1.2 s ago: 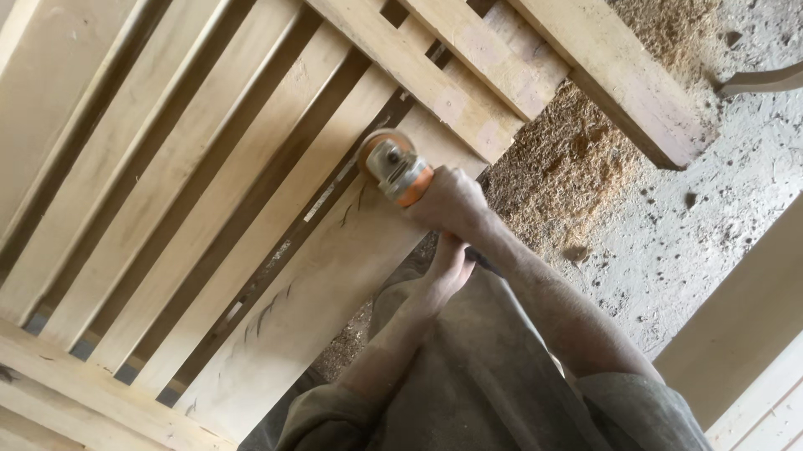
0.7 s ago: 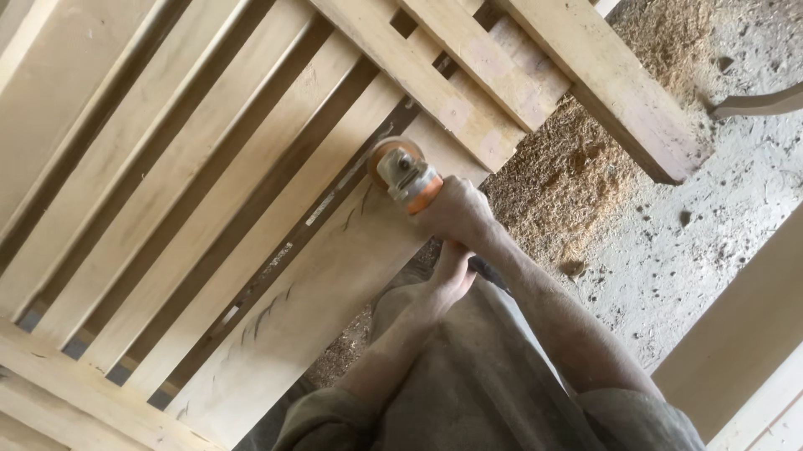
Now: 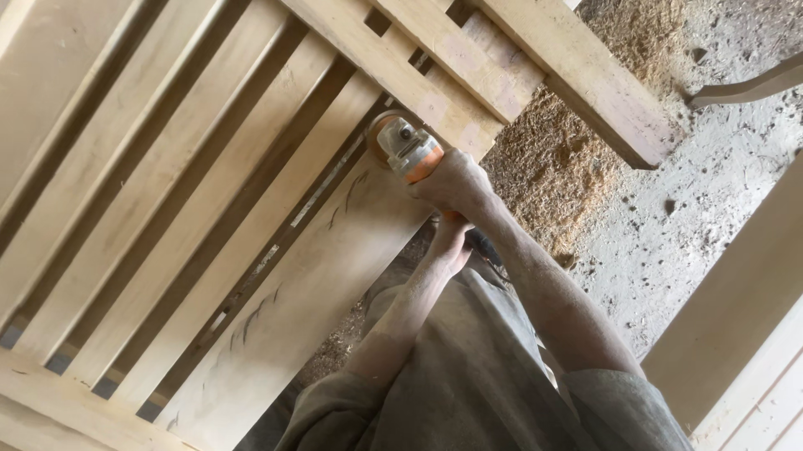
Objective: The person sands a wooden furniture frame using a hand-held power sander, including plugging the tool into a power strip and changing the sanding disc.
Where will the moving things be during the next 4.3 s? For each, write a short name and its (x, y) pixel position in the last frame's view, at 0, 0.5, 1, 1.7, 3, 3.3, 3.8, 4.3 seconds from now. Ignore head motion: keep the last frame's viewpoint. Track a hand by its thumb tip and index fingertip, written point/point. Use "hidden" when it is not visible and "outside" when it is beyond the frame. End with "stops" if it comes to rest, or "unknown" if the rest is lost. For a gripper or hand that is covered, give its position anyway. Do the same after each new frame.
orange and grey power sander: (422, 163) (471, 197) (421, 155) (475, 226) (458, 222) (461, 230) (455, 233) (462, 228)
left hand: (484, 216)/(483, 200) (531, 245)/(527, 226) (483, 210)/(482, 198) (529, 271)/(525, 256) (524, 260)/(521, 243) (526, 268)/(518, 244) (518, 275)/(514, 257) (522, 271)/(517, 255)
right hand: (415, 189)/(435, 178) (455, 220)/(475, 210) (415, 183)/(432, 174) (451, 242)/(472, 235) (447, 238)/(469, 234) (448, 246)/(464, 240) (439, 253)/(463, 249) (450, 251)/(466, 240)

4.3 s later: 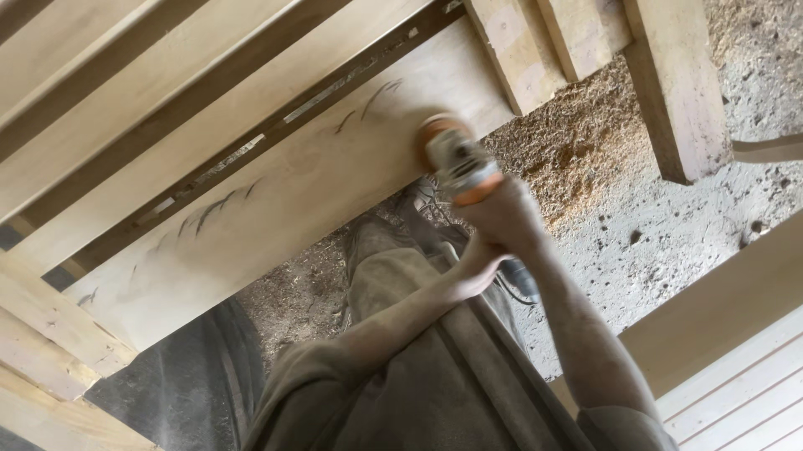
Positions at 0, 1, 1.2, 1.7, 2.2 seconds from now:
orange and grey power sander: (474, 187) (477, 100) (414, 148) (417, 143) (395, 148)
left hand: (520, 249)/(518, 233) (524, 180)/(524, 172) (474, 215)/(472, 195) (492, 192)/(491, 179) (448, 218)/(451, 195)
right hand: (457, 206)/(476, 201) (451, 135)/(467, 124) (391, 174)/(416, 172) (402, 168)/(418, 160) (375, 171)/(397, 165)

